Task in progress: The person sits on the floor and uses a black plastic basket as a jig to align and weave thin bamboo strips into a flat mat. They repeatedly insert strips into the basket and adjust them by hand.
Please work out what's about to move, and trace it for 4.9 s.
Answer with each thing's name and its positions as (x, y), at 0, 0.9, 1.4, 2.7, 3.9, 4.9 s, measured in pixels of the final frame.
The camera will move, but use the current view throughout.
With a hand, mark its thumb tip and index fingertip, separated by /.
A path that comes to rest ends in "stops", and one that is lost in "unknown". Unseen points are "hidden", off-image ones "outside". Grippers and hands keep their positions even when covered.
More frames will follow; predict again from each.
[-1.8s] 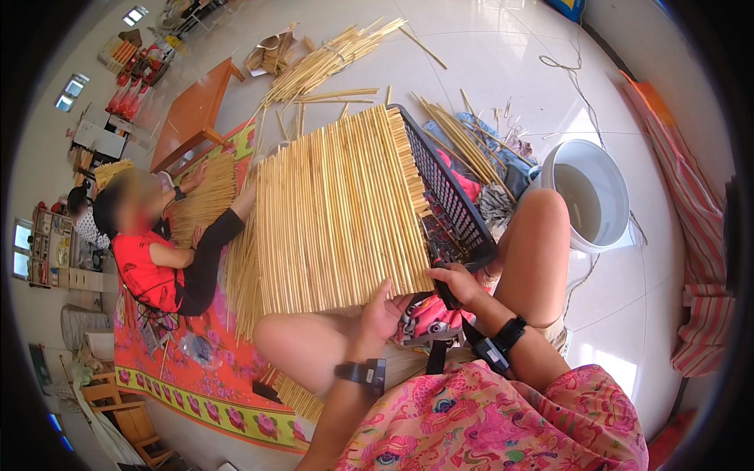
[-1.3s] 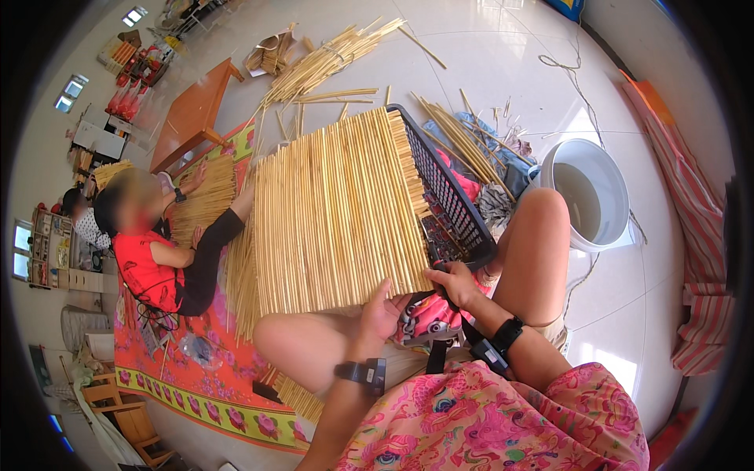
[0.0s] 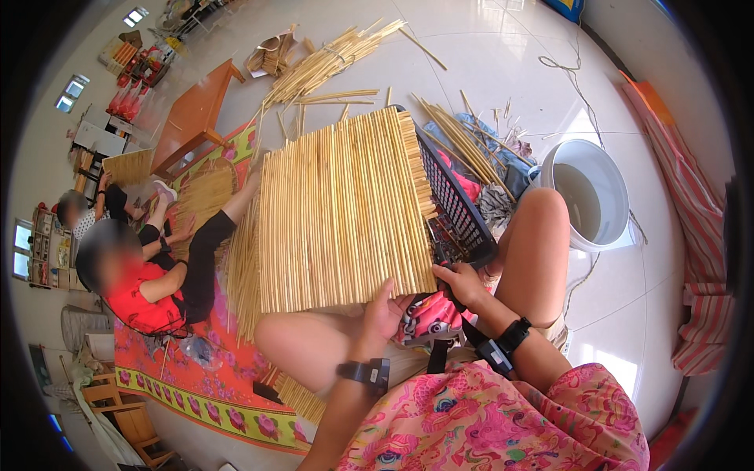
black-handled pruning shears: (445, 273) (444, 271) (441, 269) (441, 209) (433, 209) (439, 222)
right hand: (434, 266)/(439, 283) (436, 263)/(435, 282) (434, 263)/(435, 283) (430, 212)/(429, 214) (421, 215)/(418, 213) (431, 225)/(444, 217)

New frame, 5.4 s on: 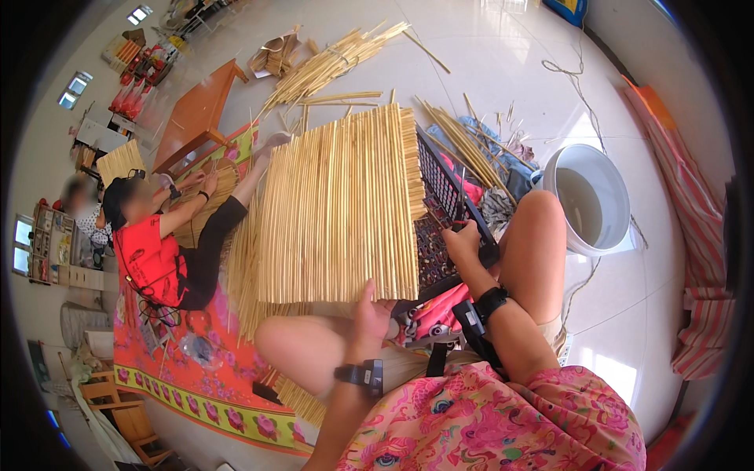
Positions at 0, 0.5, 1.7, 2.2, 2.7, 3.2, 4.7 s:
black-handled pruning shears: (454, 227) (444, 260) stops
left hand: (371, 282)/(375, 278) (368, 279)/(376, 273) (384, 283)/(390, 279) stops
right hand: (446, 229)/(460, 224) (432, 259)/(437, 268) (426, 253)/(422, 273) (428, 256)/(424, 268) (429, 256)/(432, 276) (441, 248)/(436, 268) (438, 252)/(433, 275)

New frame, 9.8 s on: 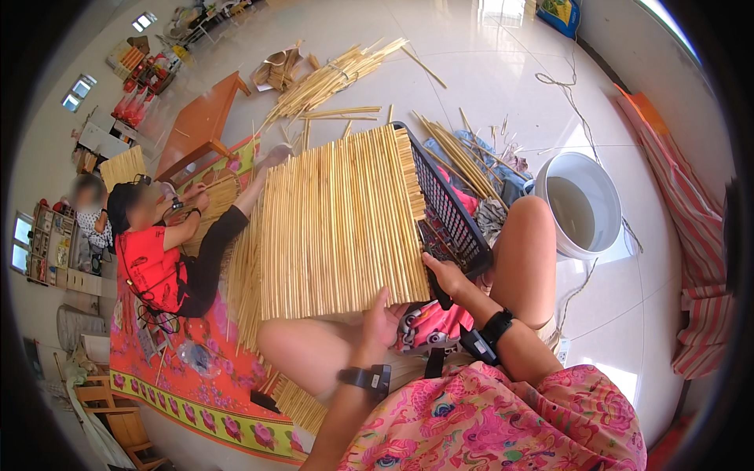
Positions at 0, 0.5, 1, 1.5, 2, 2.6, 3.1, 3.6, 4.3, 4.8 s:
right hand: (426, 253)/(423, 275) (427, 259)/(434, 277) (437, 251)/(432, 275) (430, 252)/(426, 275) (429, 247)/(421, 266) (428, 249)/(431, 266) (434, 252)/(437, 277) (428, 252)/(429, 277) (426, 251)/(437, 269) (433, 252)/(438, 280)

